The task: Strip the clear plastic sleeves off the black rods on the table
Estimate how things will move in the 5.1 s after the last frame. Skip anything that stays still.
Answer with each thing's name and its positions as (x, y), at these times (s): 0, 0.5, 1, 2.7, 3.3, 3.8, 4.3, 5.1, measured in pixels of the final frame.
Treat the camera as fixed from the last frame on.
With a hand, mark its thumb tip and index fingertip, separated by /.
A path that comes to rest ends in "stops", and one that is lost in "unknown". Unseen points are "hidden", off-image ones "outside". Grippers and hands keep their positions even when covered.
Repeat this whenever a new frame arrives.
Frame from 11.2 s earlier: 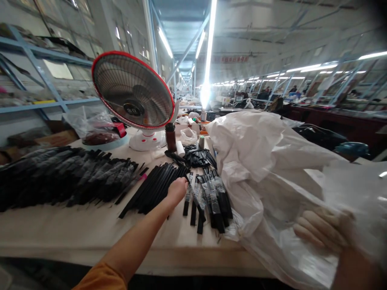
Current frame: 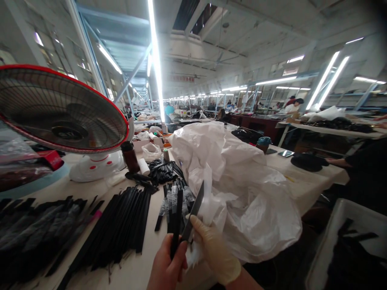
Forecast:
bunch of clear plastic sleeves: (203, 222) (204, 222) (214, 217) (216, 200) (197, 223) (212, 221) (213, 214) (207, 222)
small bunch of black rods: (177, 226) (178, 225) (170, 214) (195, 241) (186, 217) (194, 224) (185, 217) hidden
left hand: (187, 241)/(183, 243) (188, 241)/(186, 248) (179, 216)/(180, 224) (194, 254)/(197, 270) (179, 234)/(180, 227) (190, 238)/(188, 254) (184, 199)/(187, 207) (196, 219)/(194, 227)
right hand: (188, 222)/(187, 223) (197, 209)/(194, 212) (208, 203)/(203, 203) (205, 202)/(201, 206) (189, 225)/(186, 227) (207, 210)/(199, 214) (206, 203)/(204, 202) (197, 215)/(197, 216)

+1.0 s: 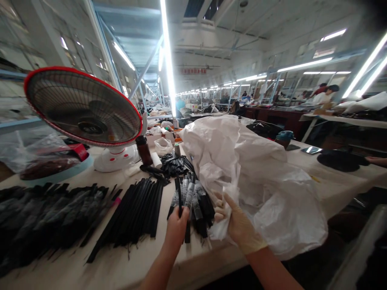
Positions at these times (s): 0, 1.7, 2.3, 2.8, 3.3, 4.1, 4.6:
bunch of clear plastic sleeves: (225, 211) (227, 195) (208, 216) (223, 215) (224, 209) (218, 216) (221, 210)
small bunch of black rods: (180, 205) (204, 232) (196, 209) (204, 216) (195, 210) hidden hidden
left hand: (189, 207)/(190, 215) (204, 244)/(207, 260) (189, 224)/(191, 218) (200, 229)/(198, 244) (194, 192)/(197, 200) (206, 212)/(204, 219) (167, 209)/(164, 205)
right hand: (218, 197)/(213, 197) (216, 196)/(211, 200) (199, 216)/(196, 218) (217, 204)/(209, 207) (217, 197)/(214, 196) (208, 208)/(207, 209) (210, 206)/(210, 211)

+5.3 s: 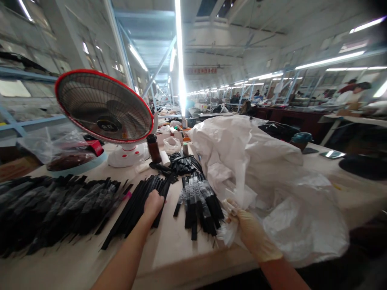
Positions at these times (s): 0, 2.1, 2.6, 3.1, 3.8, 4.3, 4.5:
bunch of clear plastic sleeves: (236, 208) (215, 210) (229, 212) (223, 215) (216, 220) (219, 225) (244, 222)
small bunch of black rods: (157, 197) (191, 210) (197, 215) (193, 198) (203, 192) (200, 199) (201, 190)
left hand: (164, 194)/(161, 194) (198, 217)/(196, 213) (203, 224)/(200, 237) (201, 199)/(201, 198) (211, 203)/(207, 207) (207, 209)/(202, 216) (202, 199)/(202, 206)
right hand: (225, 203)/(228, 204) (207, 211)/(207, 218) (224, 200)/(219, 210) unknown

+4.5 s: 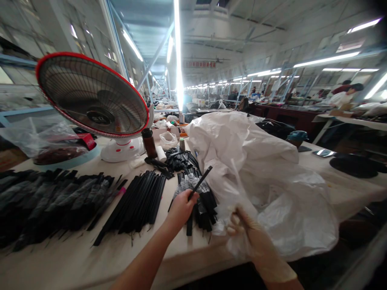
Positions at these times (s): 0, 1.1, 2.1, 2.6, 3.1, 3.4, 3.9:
bunch of clear plastic sleeves: (241, 219) (233, 221) (211, 213) (206, 218) (200, 225) (198, 225) (227, 197)
small bunch of black rods: (197, 187) (195, 174) (195, 186) (187, 192) (179, 198) (182, 195) (201, 233)
left hand: (198, 195)/(198, 202) (199, 181)/(198, 184) (202, 207)/(196, 208) unknown
right hand: (235, 208)/(230, 213) (230, 211)/(229, 209) (205, 227)/(204, 213) unknown

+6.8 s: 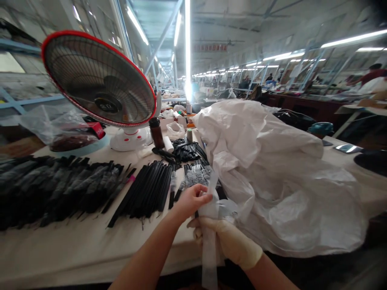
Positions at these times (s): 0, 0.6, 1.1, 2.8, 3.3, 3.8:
bunch of clear plastic sleeves: (213, 213) (213, 210) (209, 222) hidden hidden hidden
small bunch of black rods: hidden hidden hidden (163, 177) (160, 177) (154, 176)
left hand: (212, 196)/(210, 194) (199, 181)/(200, 182) (230, 201)/(228, 201) (167, 188)/(165, 183) (164, 185)/(160, 183) (156, 183)/(157, 181)
right hand: (198, 216)/(193, 222) (201, 213)/(193, 220) (197, 228)/(188, 226) unknown

